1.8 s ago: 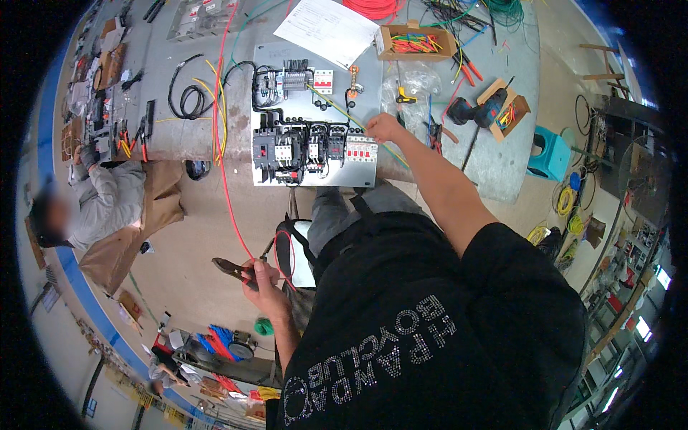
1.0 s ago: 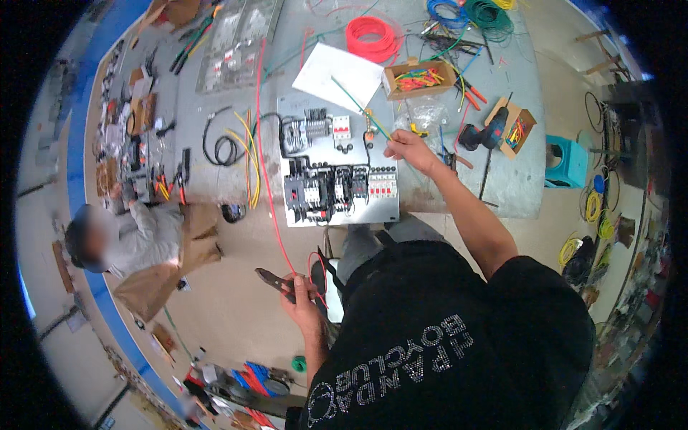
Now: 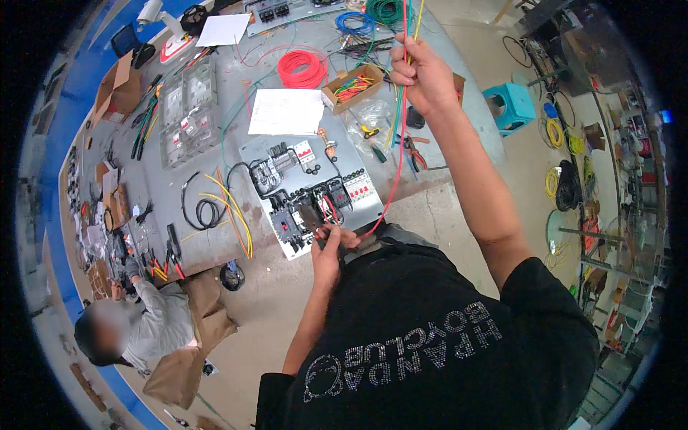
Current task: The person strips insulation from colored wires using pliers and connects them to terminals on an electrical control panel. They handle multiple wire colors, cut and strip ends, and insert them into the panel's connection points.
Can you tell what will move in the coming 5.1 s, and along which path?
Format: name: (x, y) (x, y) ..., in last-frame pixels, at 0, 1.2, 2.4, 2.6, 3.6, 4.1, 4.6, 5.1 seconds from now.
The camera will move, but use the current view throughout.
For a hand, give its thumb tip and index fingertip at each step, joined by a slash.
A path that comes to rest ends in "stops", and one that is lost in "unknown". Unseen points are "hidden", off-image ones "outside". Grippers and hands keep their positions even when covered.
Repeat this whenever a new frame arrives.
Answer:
dark-handled pliers: (317, 226) (318, 211) (361, 215) (357, 215) (353, 212) (353, 212) (345, 216) (318, 221)
long red wire: (403, 129) (365, 111) (400, 136) (389, 123) (376, 122) (357, 120) (351, 118) (312, 128)
thin green wire: (399, 86) (411, 84) (395, 144) (387, 139) (390, 137) (387, 142) (373, 141) (353, 137)
thin yellow wire: (410, 54) (420, 68) (404, 138) (399, 138) (402, 130) (400, 135) (401, 133) (420, 145)
left hand: (335, 227)/(340, 230) (348, 218)/(343, 223) (380, 229)/(376, 228) (378, 228)/(373, 227) (368, 222)/(366, 218) (368, 221)/(364, 221) (361, 222)/(360, 224) (344, 228)/(344, 231)
right hand: (409, 38)/(399, 39) (415, 74)/(403, 75) (399, 148)/(389, 147) (390, 149)/(384, 150) (385, 149)/(386, 151) (383, 154)/(382, 153) (388, 148)/(378, 145) (415, 142)/(412, 145)

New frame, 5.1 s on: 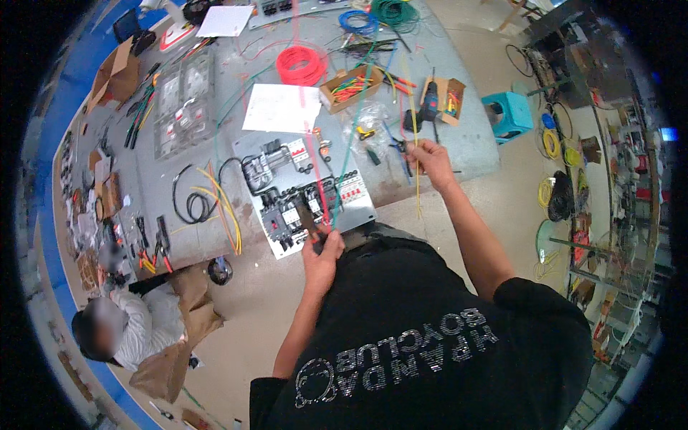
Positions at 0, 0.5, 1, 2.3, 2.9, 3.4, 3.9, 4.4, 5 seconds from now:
dark-handled pliers: (308, 224) (302, 234) (302, 236) (325, 222) (302, 231) (294, 229) (339, 225) (355, 207) (362, 210)
long red wire: (307, 129) (278, 119) (263, 120) (401, 171) (405, 183) (438, 53) (389, 63) (394, 55) (400, 86)
thin green wire: (349, 140) (347, 128) (343, 125) (447, 129) (449, 128) (490, 43) (426, 50) (424, 40) (425, 71)
thin yellow wire: (416, 150) (411, 171) (400, 157) (392, 149) stops
left hand: (335, 232)/(334, 235) (330, 235)/(330, 241) (331, 235)/(332, 239) (346, 229)/(349, 234) (331, 235)/(333, 232) (319, 225)/(321, 225) (361, 221)/(364, 223) (376, 203)/(380, 208) (385, 207)/(388, 209)
right hand: (411, 148)/(408, 151) (410, 178)/(411, 179) (398, 157)/(398, 157) (422, 141)/(412, 144) (448, 134)/(437, 137) (477, 46)/(473, 48) (433, 52)/(430, 52) (430, 43)/(426, 44) (425, 73)/(424, 75)

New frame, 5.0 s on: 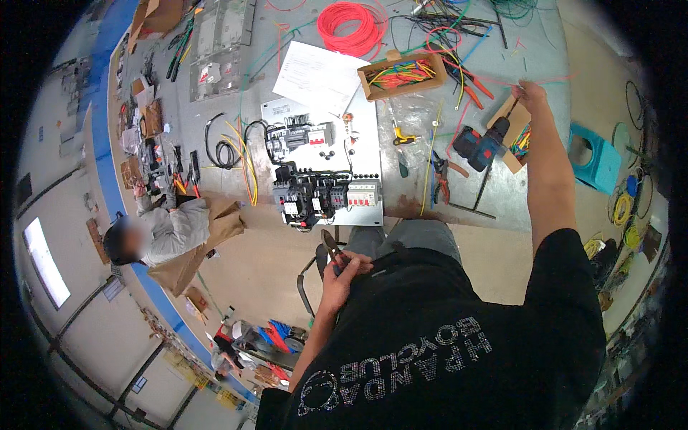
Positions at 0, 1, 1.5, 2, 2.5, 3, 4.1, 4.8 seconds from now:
dark-handled pliers: (334, 253) (369, 238) (340, 251) (380, 291) (433, 290) (428, 305) (421, 297) (423, 293)
long red wire: (484, 78) (513, 87) stops
thin green wire: (514, 85) (502, 117) hidden hidden hidden hidden hidden hidden
pair of thick yellow wires: (247, 162) (247, 162) (247, 162) (247, 162) (250, 151) (254, 147) stops
left hand: (357, 259)/(362, 259) (373, 261)/(378, 250) (331, 270)/(343, 268) (285, 220)/(290, 217) (267, 190)/(263, 190) (266, 182)/(265, 181) stops
right hand: (519, 79)/(518, 81) (351, 264)/(343, 244) (322, 259)/(319, 254) (368, 283)/(368, 281) (418, 291)/(424, 292) (416, 301)/(419, 302) (410, 296)/(413, 296) (411, 292)/(414, 294)

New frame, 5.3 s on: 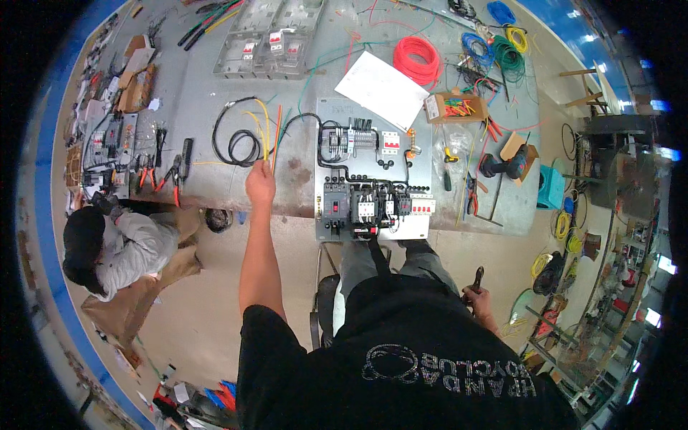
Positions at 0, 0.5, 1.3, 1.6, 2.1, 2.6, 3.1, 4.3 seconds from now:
dark-handled pliers: (476, 286) (482, 208) (534, 241) (536, 241) (554, 210) (518, 171) (470, 86) (490, 61)
pair of thick yellow wires: (265, 138) (496, 180) (571, 239) (568, 241) (545, 238) (511, 194) (451, 159) (449, 137)
left hand: (265, 165)/(264, 166) (431, 234)/(429, 232) (492, 262)/(486, 274) (485, 263)/(477, 277) (450, 267)/(439, 277) (418, 253)/(409, 264) (419, 221)/(422, 234) (419, 209)/(425, 221)
right hand: (465, 289)/(464, 292) (462, 225)/(453, 210) (516, 246)/(520, 238) (520, 243)/(522, 235) (540, 205)/(540, 201) (506, 172)/(503, 170) (464, 90)/(465, 93) (487, 68)/(489, 63)

